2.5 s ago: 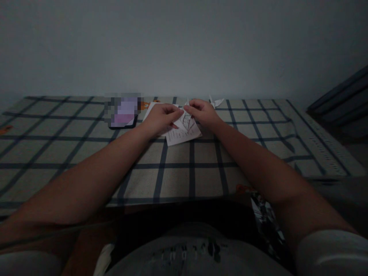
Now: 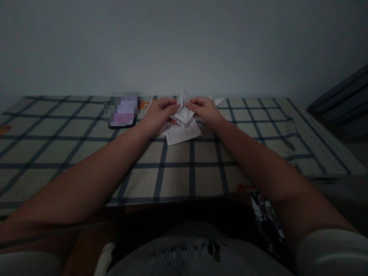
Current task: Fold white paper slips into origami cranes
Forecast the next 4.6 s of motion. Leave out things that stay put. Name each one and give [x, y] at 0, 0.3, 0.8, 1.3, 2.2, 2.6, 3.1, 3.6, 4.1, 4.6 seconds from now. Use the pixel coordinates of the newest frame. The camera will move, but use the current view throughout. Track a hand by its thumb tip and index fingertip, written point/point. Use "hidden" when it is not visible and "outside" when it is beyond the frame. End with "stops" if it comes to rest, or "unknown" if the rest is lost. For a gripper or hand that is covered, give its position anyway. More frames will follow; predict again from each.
left hand: [181, 106]/[181, 107] [182, 105]/[181, 108] [182, 108]/[181, 110] [183, 109]/[180, 109] [182, 110]/[181, 105] [183, 112]/[182, 99] [184, 113]/[183, 99] [184, 114]/[182, 96] stops
right hand: [181, 103]/[186, 106] [181, 104]/[188, 107] [180, 107]/[186, 108] [181, 106]/[185, 109] [181, 108]/[186, 108] [183, 107]/[187, 106] [182, 108]/[186, 107] [181, 105]/[191, 108] [182, 101]/[194, 106] [182, 98]/[194, 104]

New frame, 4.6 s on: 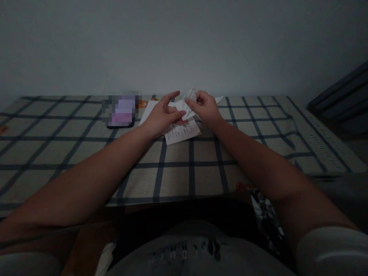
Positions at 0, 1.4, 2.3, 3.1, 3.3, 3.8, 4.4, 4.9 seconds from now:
partly folded white paper crane: [189, 107] [186, 112] [183, 112] [182, 113] [182, 114] [183, 115] [183, 117] [181, 114]
left hand: [186, 114]/[181, 94] [184, 109]/[183, 101] [183, 104]/[180, 110] [184, 110]/[179, 111] [184, 111]/[180, 112] stops
right hand: [181, 97]/[193, 103] [180, 107]/[185, 107] [182, 108]/[186, 109] [180, 108]/[185, 110] [180, 107]/[184, 107] [181, 105]/[185, 107] [181, 107]/[185, 109] [180, 104]/[183, 106]

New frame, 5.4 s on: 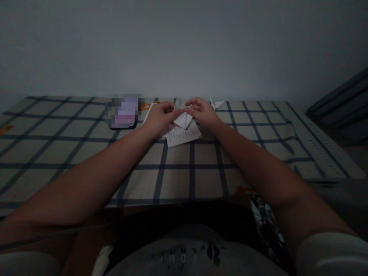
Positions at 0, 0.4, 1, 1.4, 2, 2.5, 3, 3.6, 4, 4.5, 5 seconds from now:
partly folded white paper crane: [182, 116] [181, 114] [180, 114] [179, 112] [180, 112] [177, 110] [175, 110] [182, 115] [185, 111] stops
left hand: [186, 110]/[179, 113] [183, 110]/[175, 113] [180, 110]/[172, 108] [183, 108]/[173, 98] [186, 114]/[180, 98] [183, 106]/[175, 95] [182, 103]/[174, 93] [183, 106]/[177, 94] [184, 109]/[183, 110] [182, 111]/[177, 115] [182, 112]/[178, 116]
right hand: [182, 110]/[184, 106] [181, 115]/[181, 106] [179, 113]/[184, 118] [177, 114]/[185, 121] [178, 119]/[184, 123] [178, 119]/[185, 125] [177, 111]/[185, 120] [183, 110]/[189, 114] [183, 106]/[192, 111] [181, 111]/[187, 115] [179, 110]/[186, 115]

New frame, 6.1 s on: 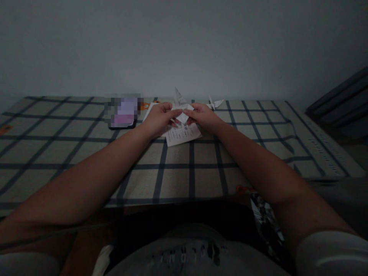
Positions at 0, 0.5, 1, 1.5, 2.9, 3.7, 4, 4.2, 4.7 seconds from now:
partly folded white paper crane: [182, 112] [181, 110] [181, 110] [180, 109] [181, 117] [183, 119] [182, 124] [182, 124] [184, 115]
right hand: [179, 112]/[183, 114] [179, 112]/[182, 114] [180, 114]/[184, 117] [179, 113]/[184, 118] [179, 108]/[184, 111] [183, 110]/[188, 112] [181, 113]/[186, 116] [181, 114]/[185, 116] [184, 104]/[189, 107]

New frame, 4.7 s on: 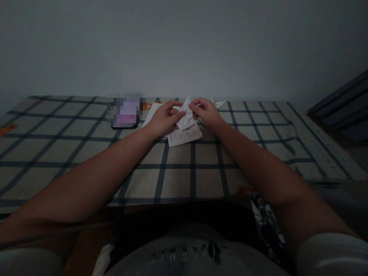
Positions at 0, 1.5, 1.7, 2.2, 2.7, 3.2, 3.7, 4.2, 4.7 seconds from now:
partly folded white paper crane: [186, 116] [186, 124] [186, 126] [186, 125] [186, 125] [186, 125] [182, 115] [184, 115] [185, 114]
left hand: [187, 115]/[184, 108] [190, 124]/[182, 124] [190, 126]/[182, 126] [190, 123]/[180, 124] [190, 125]/[182, 124] [190, 125]/[184, 125] [184, 111]/[178, 111] [183, 110]/[180, 104] [182, 110]/[179, 102]
right hand: [186, 104]/[191, 108] [186, 105]/[192, 112] [186, 104]/[191, 111] [182, 110]/[191, 115] [184, 103]/[192, 116] [183, 105]/[192, 114] [182, 111]/[185, 106] [183, 111]/[187, 108] [184, 108]/[188, 105]

